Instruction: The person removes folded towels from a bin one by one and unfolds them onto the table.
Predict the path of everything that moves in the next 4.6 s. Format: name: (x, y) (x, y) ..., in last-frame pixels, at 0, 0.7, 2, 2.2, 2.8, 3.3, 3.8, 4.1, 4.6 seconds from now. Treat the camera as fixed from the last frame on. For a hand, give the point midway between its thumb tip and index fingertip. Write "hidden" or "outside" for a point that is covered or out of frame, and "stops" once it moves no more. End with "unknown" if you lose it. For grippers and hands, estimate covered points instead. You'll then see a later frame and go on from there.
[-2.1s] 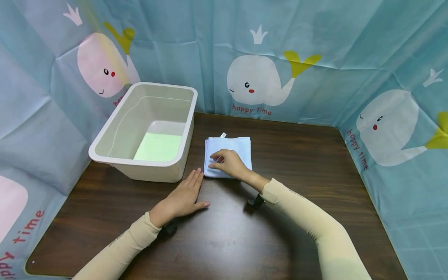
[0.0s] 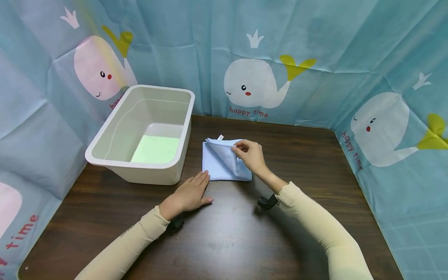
light blue towel: (225, 161) (238, 157) (245, 164) (245, 164) (245, 164) (245, 164) (244, 162) (243, 159) (244, 154)
right hand: (229, 148) (276, 146) (289, 186) (290, 186) (291, 177) (281, 148) (279, 149) (279, 147) (279, 144)

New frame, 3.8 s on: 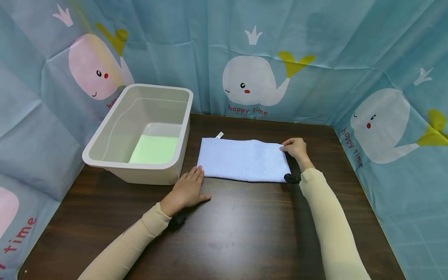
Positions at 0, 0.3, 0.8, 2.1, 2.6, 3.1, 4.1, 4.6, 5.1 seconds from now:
light blue towel: (244, 161) (243, 158) (243, 153) (243, 149) (243, 150) (244, 152) (241, 168) stops
right hand: (279, 147) (278, 145) (278, 142) (277, 137) (271, 139) (268, 169) (269, 205) (264, 164) (272, 149)

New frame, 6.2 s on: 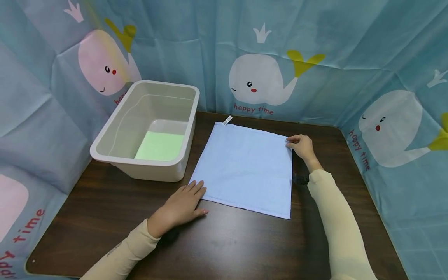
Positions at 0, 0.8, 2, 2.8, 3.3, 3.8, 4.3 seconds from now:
left hand: (201, 201) (208, 199) (231, 210) (223, 207) (198, 199) (200, 201) (188, 197)
right hand: (283, 142) (277, 137) (276, 136) (278, 136) (278, 138) (276, 134) (238, 122)

